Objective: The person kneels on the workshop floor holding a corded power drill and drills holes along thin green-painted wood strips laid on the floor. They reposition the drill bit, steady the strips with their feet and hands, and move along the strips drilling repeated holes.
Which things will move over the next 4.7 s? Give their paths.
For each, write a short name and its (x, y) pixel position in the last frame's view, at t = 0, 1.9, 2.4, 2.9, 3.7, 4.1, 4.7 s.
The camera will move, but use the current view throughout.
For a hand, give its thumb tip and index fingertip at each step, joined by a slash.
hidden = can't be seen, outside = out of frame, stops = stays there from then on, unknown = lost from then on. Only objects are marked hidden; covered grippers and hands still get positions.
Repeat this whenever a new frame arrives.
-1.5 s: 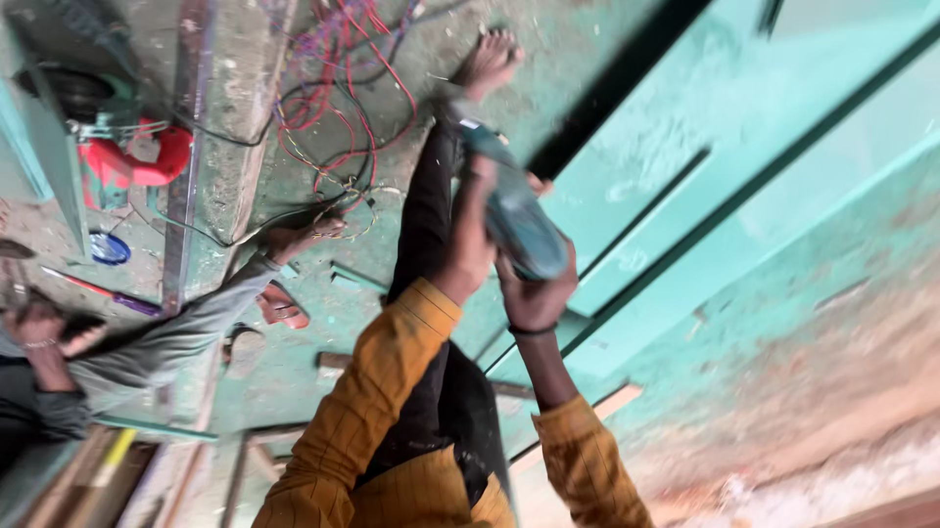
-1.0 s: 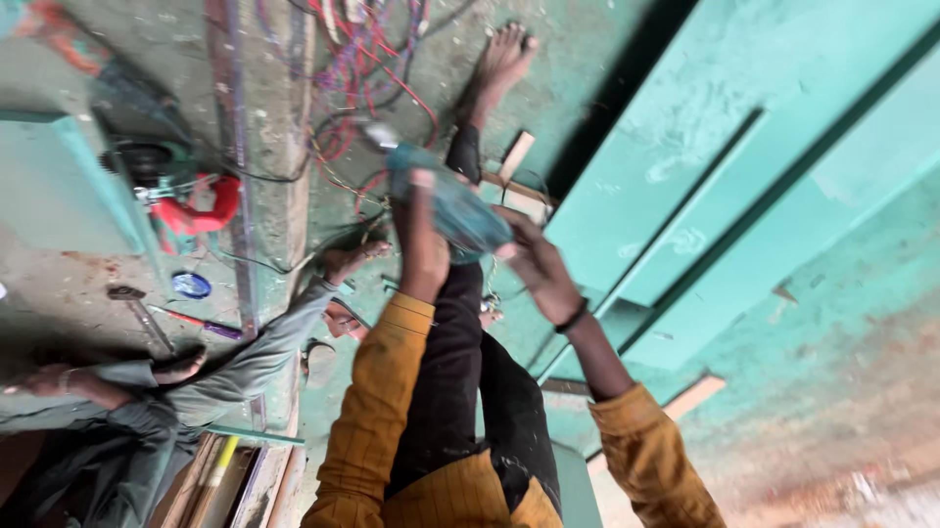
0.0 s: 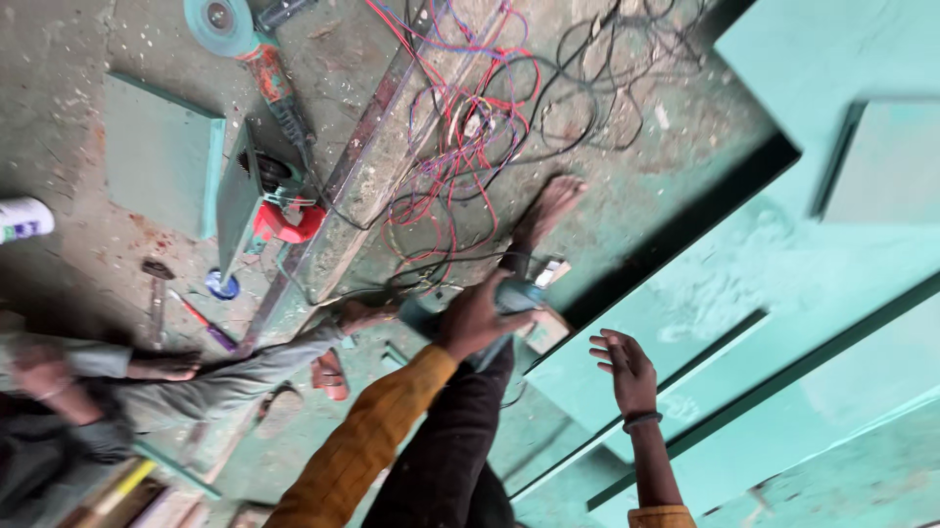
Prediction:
teal corded power drill: (496, 302) (548, 98) hidden hidden (513, 223) outside outside
thick silver drill bit: hidden hidden hidden hidden (478, 327) outside outside
left hand: (535, 319)/(507, 275) (486, 161)/(492, 166) (492, 173)/(492, 193) (493, 179)/(489, 199) (491, 267)/(495, 288) outside outside
right hand: (614, 338)/(603, 332) outside unknown

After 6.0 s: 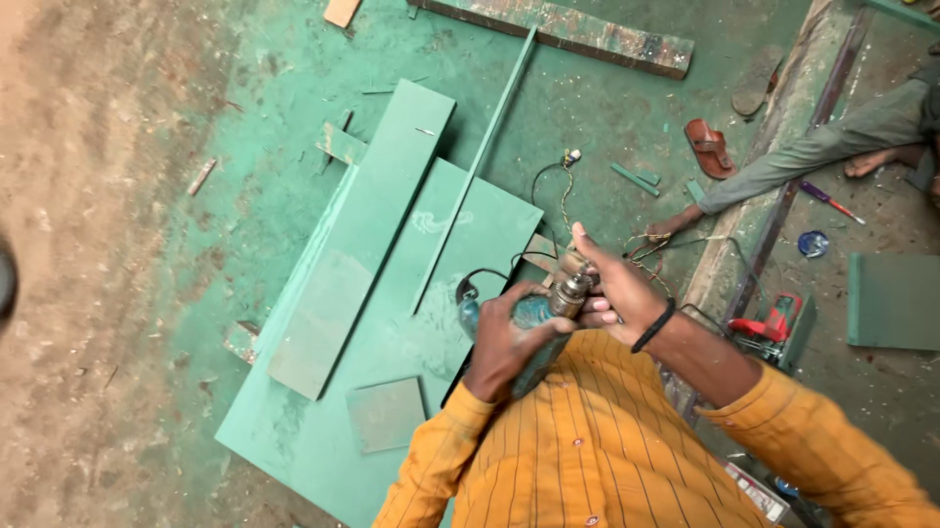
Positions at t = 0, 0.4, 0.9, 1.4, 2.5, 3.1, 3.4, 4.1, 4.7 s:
teal corded power drill: (535, 326) (540, 338) (543, 351) (574, 338) (540, 108) outside outside outside outside
T-shaped metal chuck key: (592, 274) (581, 287) (564, 285) (636, 274) hidden outside outside outside outside
thick silver drill bit: (583, 268) (560, 261) (532, 252) (600, 267) hidden outside outside outside hidden
left hand: (572, 325)/(552, 300) (562, 320)/(555, 296) (526, 290)/(566, 310) (603, 314)/(594, 295) (512, 52)/(547, 73) outside outside outside outside
right hand: (579, 224)/(590, 275) (579, 233)/(588, 278) (551, 300)/(554, 268) (632, 244)/(578, 248) (521, 41)/(496, 12) outside outside outside outside

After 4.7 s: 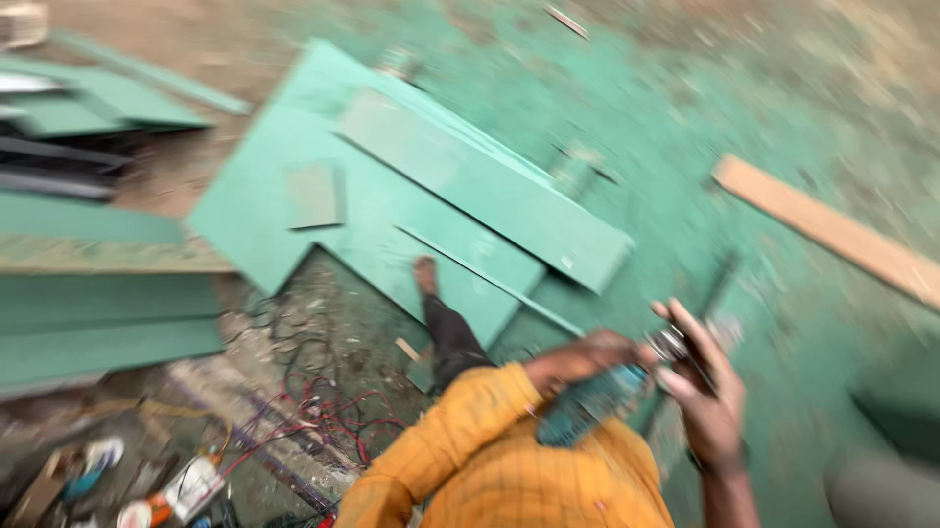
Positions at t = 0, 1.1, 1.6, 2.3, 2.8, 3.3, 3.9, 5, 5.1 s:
teal corded power drill: (598, 397) (503, 347) (467, 300) (461, 305) (493, 332) (497, 332) (483, 315) (471, 306) (469, 308)
T-shaped metal chuck key: (698, 361) (584, 299) (510, 273) hidden hidden hidden hidden (504, 257) (504, 257)
thick silver drill bit: hidden hidden (487, 281) (440, 282) (470, 313) (482, 314) (497, 305) (484, 258) (484, 258)
left hand: (648, 353)/(649, 378) (525, 300)/(540, 328) (471, 275)/(483, 295) (430, 282)/(469, 282) (491, 293)/(489, 301) (502, 288)/(496, 299) (503, 296)/(502, 304) (493, 286)/(489, 299) (489, 287)/(488, 297)
right hand: (672, 372)/(679, 310) (551, 276)/(547, 282) (486, 251)/(492, 252) (483, 342)/(482, 313) (515, 363)/(516, 346) (514, 368)/(516, 346) (498, 287)/(494, 295) unknown

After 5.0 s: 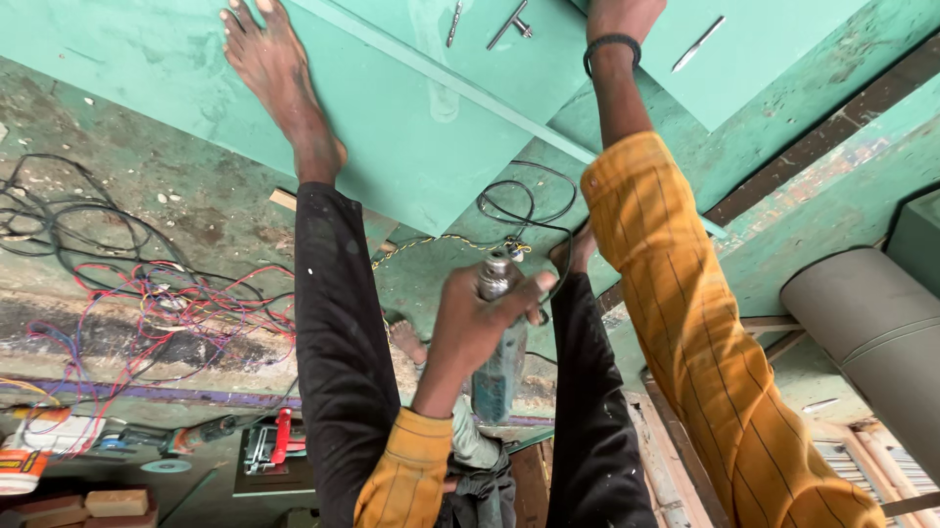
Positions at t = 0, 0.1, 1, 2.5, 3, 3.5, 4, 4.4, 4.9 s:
teal corded power drill: (498, 356) (491, 353) outside outside outside outside outside outside outside
left hand: (546, 281)/(532, 303) (533, 276)/(524, 286) outside/(734, 465) unknown

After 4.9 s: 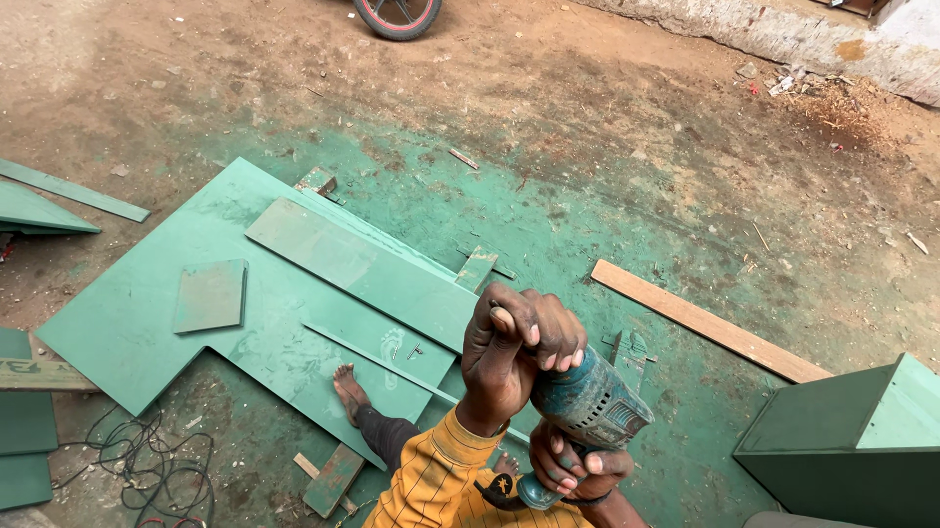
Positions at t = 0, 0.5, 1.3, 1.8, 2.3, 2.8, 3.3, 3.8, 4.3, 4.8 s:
teal corded power drill: (587, 400) (567, 406) (562, 419) (575, 428) (642, 475) (605, 485) (628, 478) outside outside (606, 516)
thin dark drill bit: hidden (470, 321) (479, 343) (485, 361) (570, 362) (573, 373) (583, 430) (589, 469) (594, 496) hidden
long thin green wood strip: (419, 383) (419, 383) (419, 383) (419, 383) (419, 383) (419, 383) (419, 383) (419, 383) (454, 430) (471, 433)
left hand: (494, 319)/(523, 333) (544, 377)/(532, 390) (556, 373)/(541, 392) (570, 383)/(562, 398) (682, 413)/(646, 426) (614, 384)/(604, 413) (607, 384)/(607, 415) (600, 465)/(609, 487) (551, 474)/(553, 461) (553, 467)/(547, 461)
right hand: (598, 460)/(562, 444) (585, 461)/(547, 453) (589, 475)/(547, 467) (594, 501)/(548, 484) outside/(574, 507) outside/(587, 523) (622, 518)/(625, 493) outside outside (595, 523)/(594, 522)

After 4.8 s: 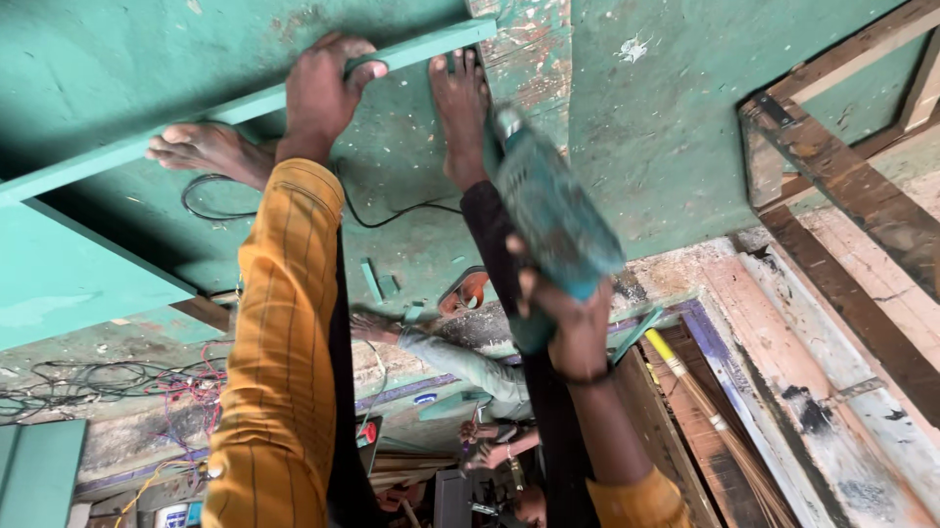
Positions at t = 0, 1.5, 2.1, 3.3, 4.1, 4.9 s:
teal corded power drill: (552, 213) (515, 128) (506, 127) (507, 117) (500, 115) (496, 101)
left hand: (397, 61)/(375, 41) (584, 176)/(563, 173) (576, 182)/(557, 174) (564, 166)/(541, 157) (557, 162)/(533, 158) (552, 144)/(529, 143)
right hand: (533, 285)/(532, 244) (517, 203)/(579, 159) (500, 210)/(514, 191) (491, 187)/(522, 158) (487, 185)/(522, 152) (488, 172)/(521, 141)

